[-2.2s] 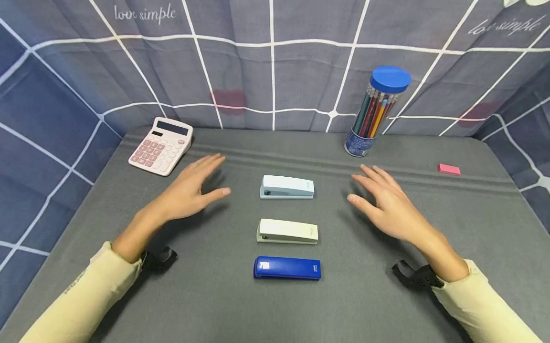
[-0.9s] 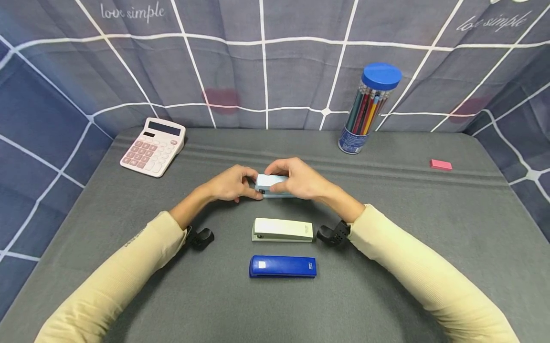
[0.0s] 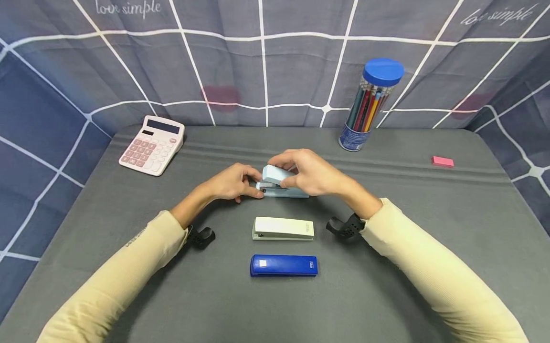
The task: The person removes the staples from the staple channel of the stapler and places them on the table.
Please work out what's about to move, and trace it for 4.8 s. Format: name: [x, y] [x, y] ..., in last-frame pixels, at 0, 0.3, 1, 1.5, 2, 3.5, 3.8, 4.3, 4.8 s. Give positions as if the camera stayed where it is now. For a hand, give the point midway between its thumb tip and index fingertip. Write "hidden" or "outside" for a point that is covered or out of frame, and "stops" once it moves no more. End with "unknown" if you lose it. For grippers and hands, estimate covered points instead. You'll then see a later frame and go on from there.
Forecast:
light blue stapler: [283, 185] [284, 186] [296, 188] [304, 187] stops
right hand: [271, 176] [278, 173] [328, 174] [347, 184] [327, 178] [272, 191] [273, 191] [269, 186] [262, 184]

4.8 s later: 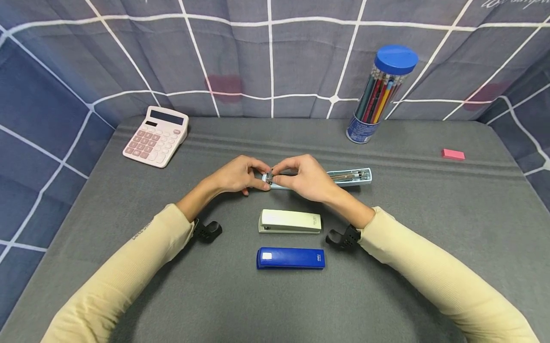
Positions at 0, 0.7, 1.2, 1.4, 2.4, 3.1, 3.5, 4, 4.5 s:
silver strip of staples: [272, 177] [272, 173] [273, 172] [276, 167] [309, 171] [383, 184] [393, 191] [392, 194] [392, 196]
right hand: [269, 177] [266, 176] [269, 174] [274, 170] [305, 173] [376, 187] [389, 191] [391, 194] [391, 198]

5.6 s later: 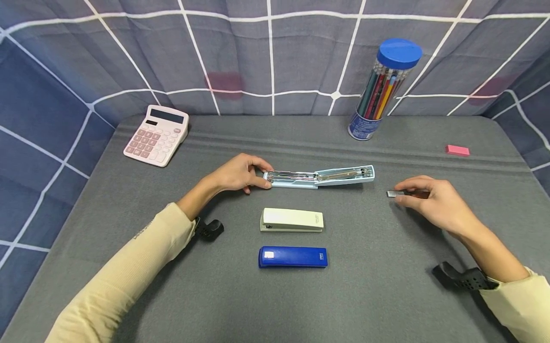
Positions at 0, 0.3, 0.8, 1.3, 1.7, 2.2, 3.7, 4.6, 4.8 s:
left hand: [269, 179] [270, 179] [270, 179] [270, 180] [259, 194] [266, 225] stops
right hand: [396, 194] [374, 207] [306, 221] [298, 221] [299, 222] [298, 221] [273, 217] [299, 212] [307, 212]

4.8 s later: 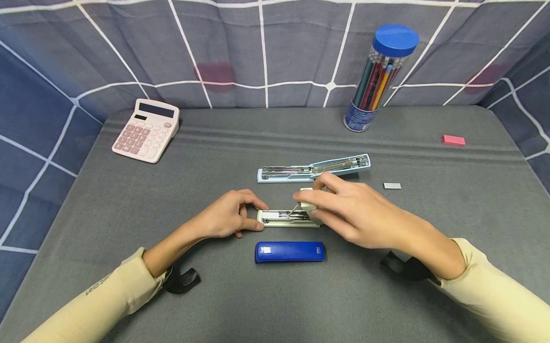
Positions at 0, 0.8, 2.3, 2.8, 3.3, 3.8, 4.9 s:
pale green stapler: [292, 215] [316, 217] stops
right hand: [302, 207] [365, 216] [277, 223] [279, 224] [276, 225] [274, 223] [260, 217]

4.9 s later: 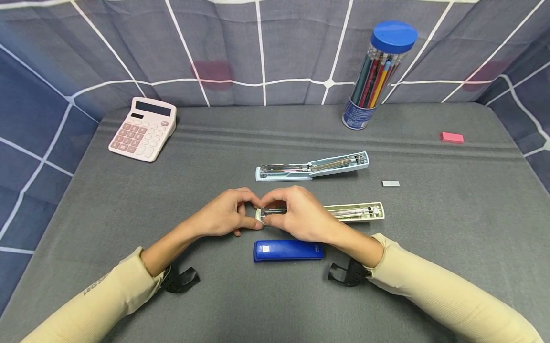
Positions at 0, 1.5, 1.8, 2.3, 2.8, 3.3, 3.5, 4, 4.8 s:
silver strip of staples: [267, 212] [283, 198] [291, 201] [317, 203] [388, 202] [429, 202] [422, 206] [397, 204] [395, 206]
right hand: [258, 216] [277, 200] [283, 205] [308, 209] [381, 207] [421, 204] [415, 208] [391, 207] [391, 207]

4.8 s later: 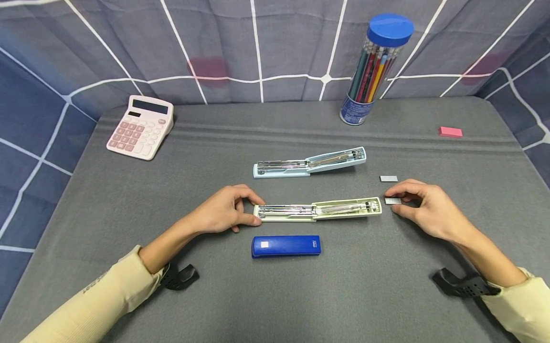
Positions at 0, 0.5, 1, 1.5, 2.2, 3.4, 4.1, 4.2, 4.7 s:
dark blue stapler: [286, 246] [286, 246] [286, 246] [286, 246] [287, 246] [277, 248] [271, 248] [270, 248] [280, 244]
left hand: [260, 217] [260, 217] [260, 217] [260, 216] [261, 214] [256, 255] stops
right hand: [389, 203] [390, 203] [383, 189] [309, 240] [278, 256] [261, 250] [264, 252] [266, 252] [270, 245]

